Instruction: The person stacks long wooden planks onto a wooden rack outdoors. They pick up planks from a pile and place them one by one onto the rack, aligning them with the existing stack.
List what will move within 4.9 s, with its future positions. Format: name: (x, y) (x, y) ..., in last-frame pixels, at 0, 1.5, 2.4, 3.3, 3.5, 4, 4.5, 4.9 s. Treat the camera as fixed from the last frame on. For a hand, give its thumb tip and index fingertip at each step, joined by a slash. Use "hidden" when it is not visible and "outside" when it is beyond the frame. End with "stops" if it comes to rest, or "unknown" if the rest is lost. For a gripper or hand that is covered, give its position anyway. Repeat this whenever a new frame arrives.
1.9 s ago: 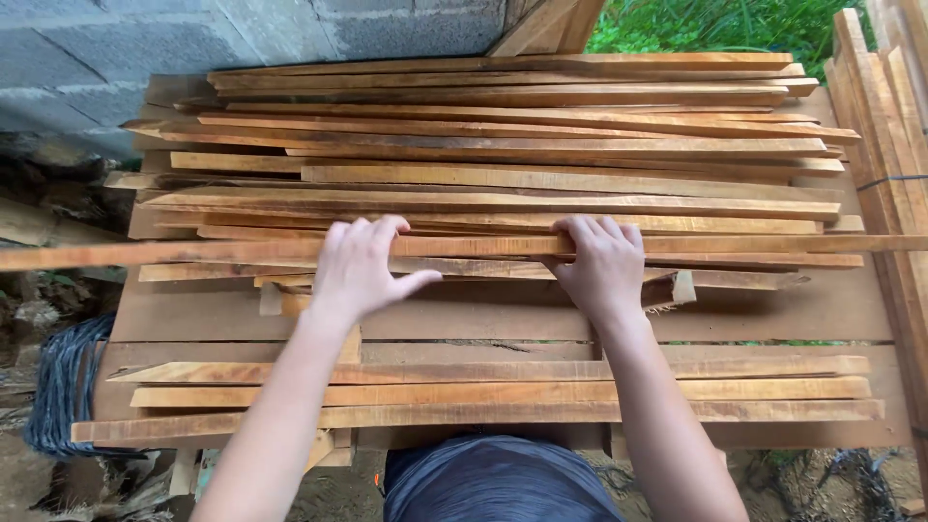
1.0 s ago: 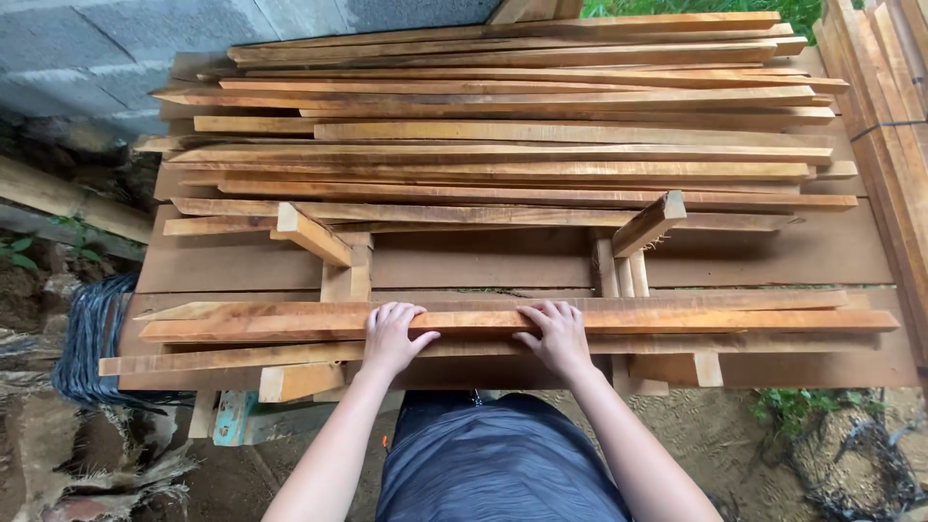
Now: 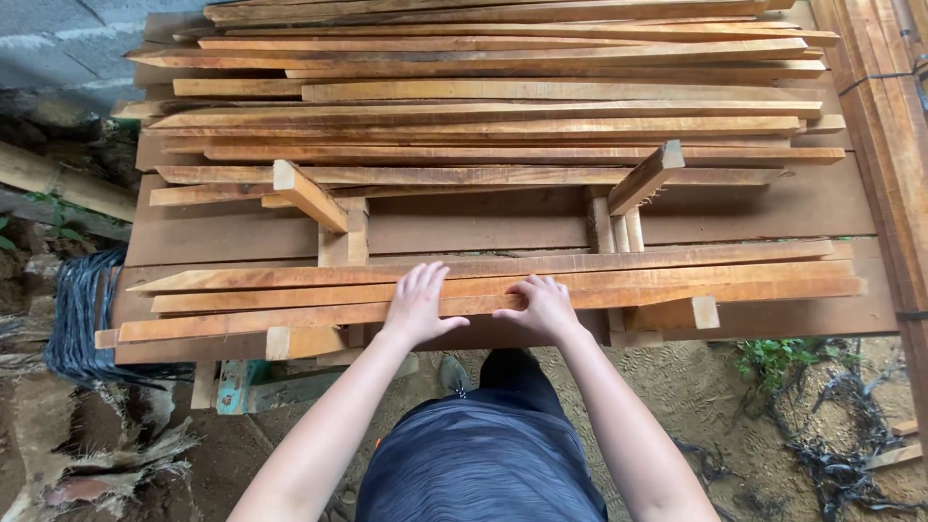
orange wooden plank with a dark knot: (490, 304) (485, 312) (484, 318) (488, 323) (489, 325) (492, 322) (493, 315) (495, 277)
left hand: (464, 324)/(446, 267) (474, 300)/(458, 279) (479, 302)/(458, 281) (488, 339)/(483, 309) (481, 342)/(484, 317) (475, 341)/(479, 317) (471, 335)/(478, 312) (471, 300)/(476, 277)
right hand: (499, 317)/(510, 297) (485, 332)/(494, 311) (491, 340)/(491, 318) (490, 287)/(502, 277) (487, 287)/(504, 283) (484, 290)/(504, 283) (488, 287)/(506, 283) (493, 296)/(504, 278)

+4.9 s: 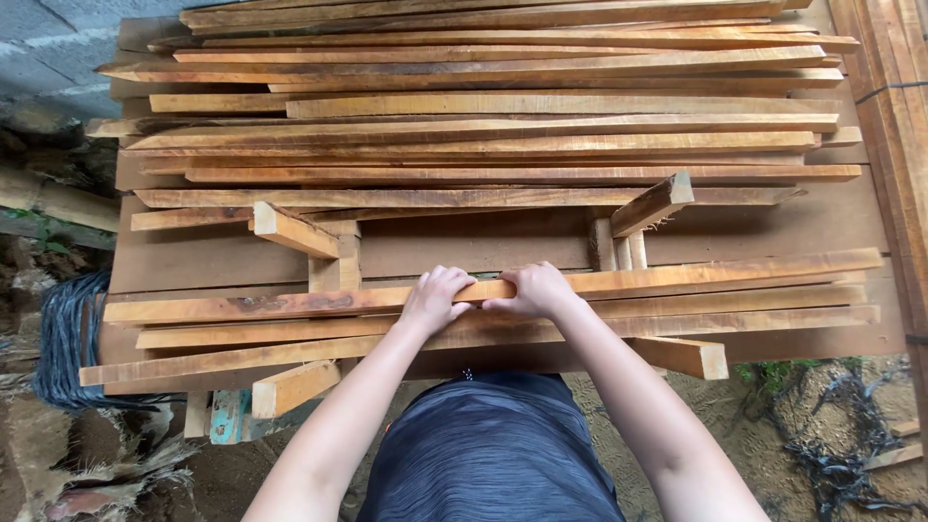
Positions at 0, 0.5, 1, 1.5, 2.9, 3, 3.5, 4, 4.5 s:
orange wooden plank with a dark knot: (490, 290) (485, 288) (473, 251) stops
brownish wooden plank with tapered ends: (467, 197) (467, 197) (467, 197) (462, 210) (493, 326) (491, 330) (487, 334) (490, 334) (501, 333)
left hand: (467, 308)/(471, 283) (467, 309)/(464, 291) (461, 269)/(458, 254) (433, 238)/(432, 214) (457, 336)/(456, 314) (461, 342)/(458, 318) (461, 343)/(459, 317) (467, 340)/(474, 320) (480, 342)/(484, 319)
right hand: (489, 306)/(500, 284) (503, 307)/(503, 284) (490, 264)/(494, 250) (523, 235)/(522, 208) (526, 334)/(529, 312) (517, 337)/(529, 317) (520, 342)/(517, 316) (487, 304)/(501, 276) (481, 297)/(499, 280)

